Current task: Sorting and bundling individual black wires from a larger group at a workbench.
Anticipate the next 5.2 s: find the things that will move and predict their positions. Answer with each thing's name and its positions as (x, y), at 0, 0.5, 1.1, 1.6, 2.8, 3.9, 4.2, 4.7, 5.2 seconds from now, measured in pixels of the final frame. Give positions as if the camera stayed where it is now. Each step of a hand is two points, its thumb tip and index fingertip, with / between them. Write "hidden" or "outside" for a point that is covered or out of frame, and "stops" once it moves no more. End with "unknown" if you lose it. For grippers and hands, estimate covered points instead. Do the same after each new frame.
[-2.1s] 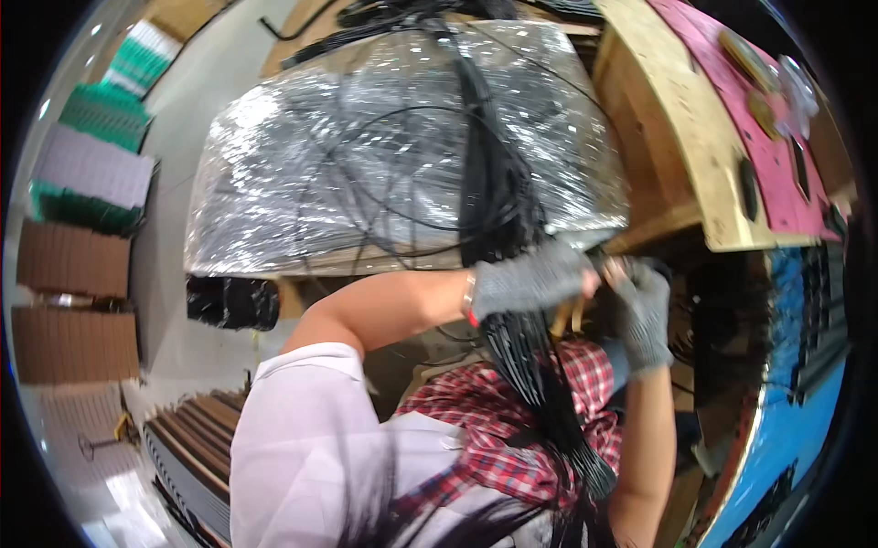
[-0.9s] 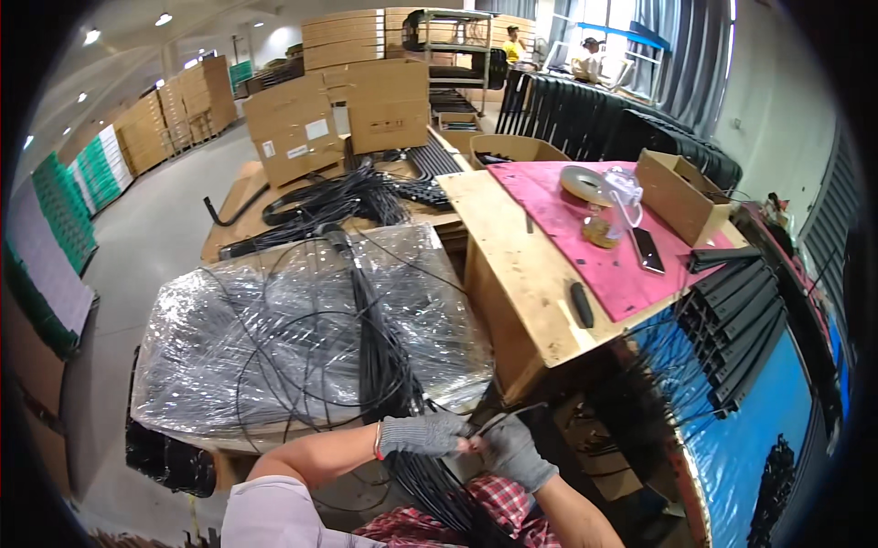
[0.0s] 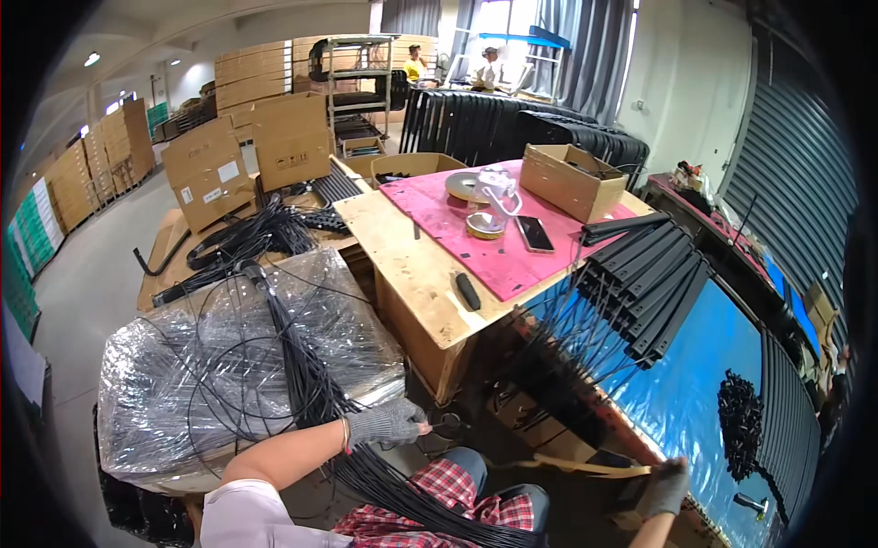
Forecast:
black tape strip with tan backing: (590, 469) (569, 538) (585, 538) (588, 547) hidden hidden hidden hidden hidden
left hand: (428, 429)/(420, 434) (441, 420)/(430, 413) (477, 465)/(476, 458) (583, 439)/(581, 423) (162, 274)/(174, 273) (482, 496)/(474, 489) (471, 514)/(462, 509) (504, 534)/(505, 521) (509, 531)/(503, 528)
right hand: (684, 456)/(677, 465) outside (653, 534)/(646, 542) outside (627, 547)/outside outside outside outside outside

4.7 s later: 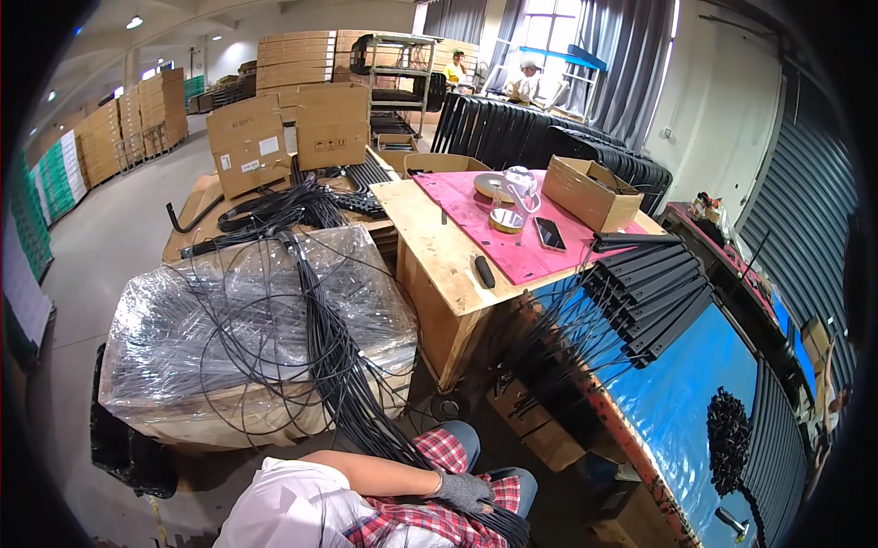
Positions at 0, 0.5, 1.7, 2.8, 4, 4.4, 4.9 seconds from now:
single black wire: hidden hidden (514, 500) (540, 490) (568, 533) (552, 517) (546, 547)
black tape strip with tan backing: hidden hidden outside (557, 527) outside (545, 544) outside
left hand: (489, 511)/(490, 501) (493, 510)/(487, 508) (498, 493)/(482, 499) (468, 471)/(461, 466) (409, 450)/(418, 443) (476, 485)/(474, 479) (495, 494)/(488, 494)
right hand: outside outside outside (630, 494)/(604, 501) (655, 531)/(635, 535) (588, 536)/(563, 547) outside

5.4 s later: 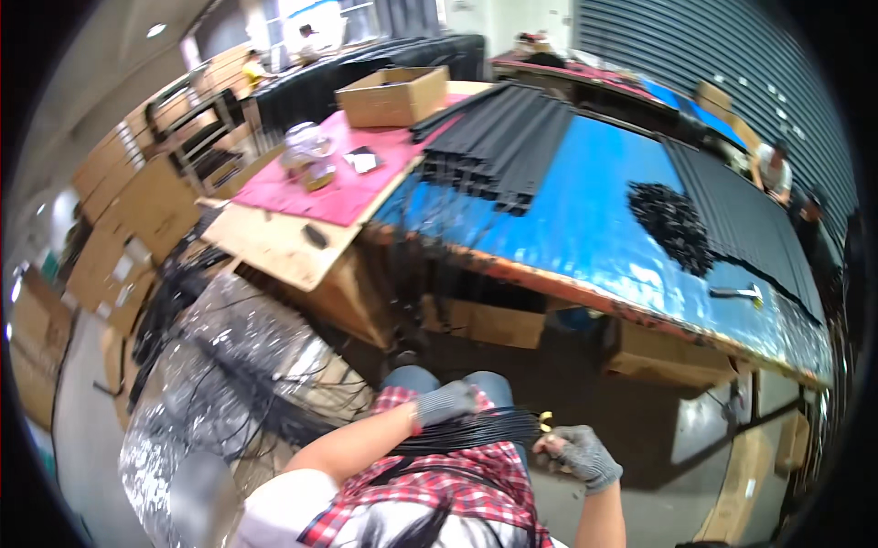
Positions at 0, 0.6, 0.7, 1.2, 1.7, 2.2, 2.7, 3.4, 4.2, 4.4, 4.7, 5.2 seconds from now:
single black wire: (528, 433) (507, 442) (518, 441) (570, 437) (541, 383) (501, 386) (463, 311) (472, 314) (519, 315) (530, 328) (534, 325) (507, 321)
black tape strip with tan backing: (545, 422) (529, 428) (539, 428) (595, 425) (591, 435) (510, 418) (497, 386) (490, 393) (522, 368) (523, 395) (506, 387) (503, 382)
left hand: (481, 411)/(479, 414) (497, 442)/(512, 431) (498, 458)/(513, 449) (466, 458)/(482, 444) (394, 384)/(399, 364) (481, 396)/(484, 398) (488, 333)/(499, 336) (475, 336)/(494, 337) (495, 322)/(499, 323) (495, 346)/(496, 338) (486, 351)/(487, 353) (473, 338)/(478, 339)
right hand: (550, 442)/(541, 453) (513, 454)/(488, 448) (538, 443)/(504, 426) (687, 405)/(661, 408) (668, 369)/(631, 376) (516, 343)/(502, 366) (524, 312)/(491, 323) (496, 344)/(481, 337) (534, 329)/(525, 332) (531, 347)/(522, 343) (514, 340)/(507, 337) (502, 339)/(494, 339)

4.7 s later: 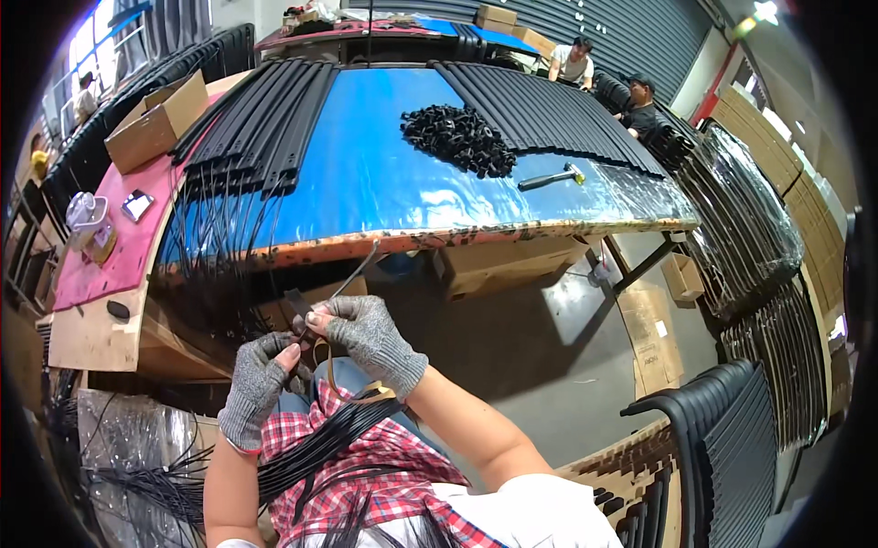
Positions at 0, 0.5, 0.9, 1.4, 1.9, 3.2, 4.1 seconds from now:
single black wire: (329, 297) (294, 308) (286, 306) (301, 330) (302, 338) (298, 348) (315, 336)
black tape strip with tan backing: (333, 373) (322, 372) (322, 379) (340, 401) (344, 409) (330, 385) (339, 405)
left hand: (294, 347)/(301, 347) (271, 342)/(281, 339) (269, 337)/(279, 324) (284, 359)/(297, 336) (290, 361)/(302, 351) (280, 364)/(287, 357) (313, 344)/(318, 345)
right hand: (314, 323)/(310, 322) (296, 330)/(291, 333) (306, 342)/(300, 337) (316, 364)/(318, 370) (317, 372)/(321, 376) (309, 336)/(300, 330) (301, 334)/(298, 338)

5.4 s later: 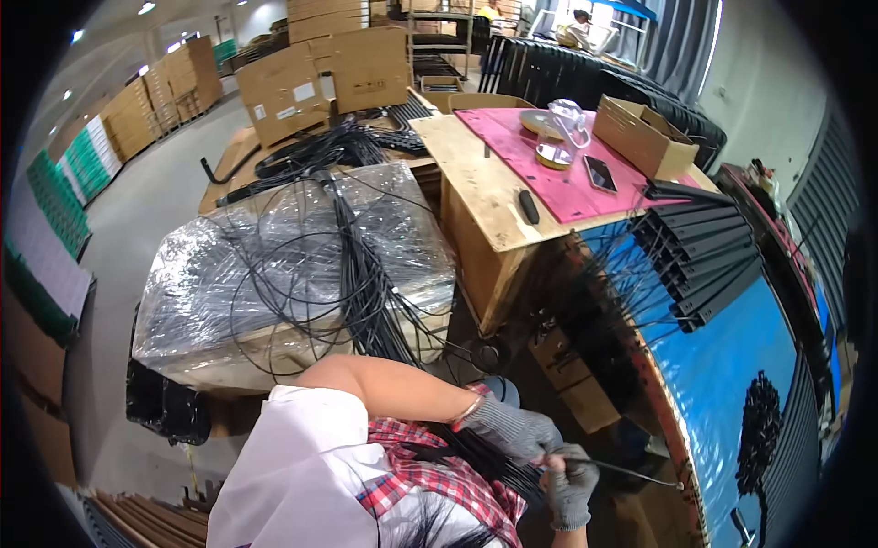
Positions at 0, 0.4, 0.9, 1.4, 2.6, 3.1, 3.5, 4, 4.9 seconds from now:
single black wire: (590, 462) (602, 458) (618, 452) (613, 434) (605, 410) (605, 420) (601, 447) (581, 458) (583, 435)
black tape strip with tan backing: hidden hidden (595, 467) (641, 510) (584, 440) (578, 445) (577, 461) (565, 471) (544, 489)
left hand: (538, 466)/(533, 464) (545, 486)/(539, 483) (601, 455)/(582, 462) (573, 439)/(556, 448) (595, 407)/(583, 432) (589, 416)/(585, 415) (578, 446)/(578, 445) (588, 453)/(582, 456) (565, 434)/(576, 403)
right hand: (554, 458)/(552, 461) (540, 502)/(547, 495) (637, 447)/(623, 448) (712, 498)/(696, 493) (596, 445)/(580, 438) (585, 446)/(576, 445) (584, 460)/(573, 464) (568, 464)/(562, 462) (575, 438)/(569, 435)

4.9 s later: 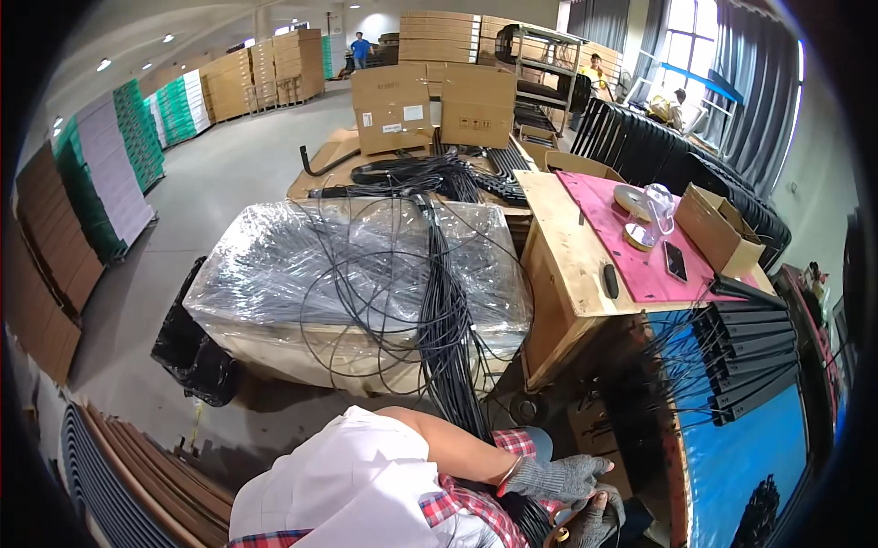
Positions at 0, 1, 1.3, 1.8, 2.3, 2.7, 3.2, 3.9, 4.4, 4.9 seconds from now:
single black wire: (610, 490) (620, 518) (621, 514) (599, 500) (602, 507) (605, 512) (599, 517) (590, 524) (613, 513) (627, 393)
black tape strip with tan backing: (562, 532) outside hidden hidden hidden hidden hidden (589, 539) (613, 534) (605, 456)
left hand: (595, 487)/(611, 462) (581, 495)/(568, 494) (592, 495)/(586, 491) (577, 494)/(567, 499) (537, 541)/(540, 542) (569, 528)/(563, 533) (576, 521)/(559, 523) (565, 500)/(565, 498) (564, 480)/(555, 478) (612, 406)/(612, 417)
right hand: (605, 491)/(599, 487) (598, 491)/(594, 486) (604, 491)/(599, 488) (593, 496)/(586, 497) (544, 535)/(543, 531) (618, 515)/(610, 507) (586, 513)/(582, 503) (645, 529)/(621, 529) (700, 511)/(669, 514) (641, 443)/(623, 433)

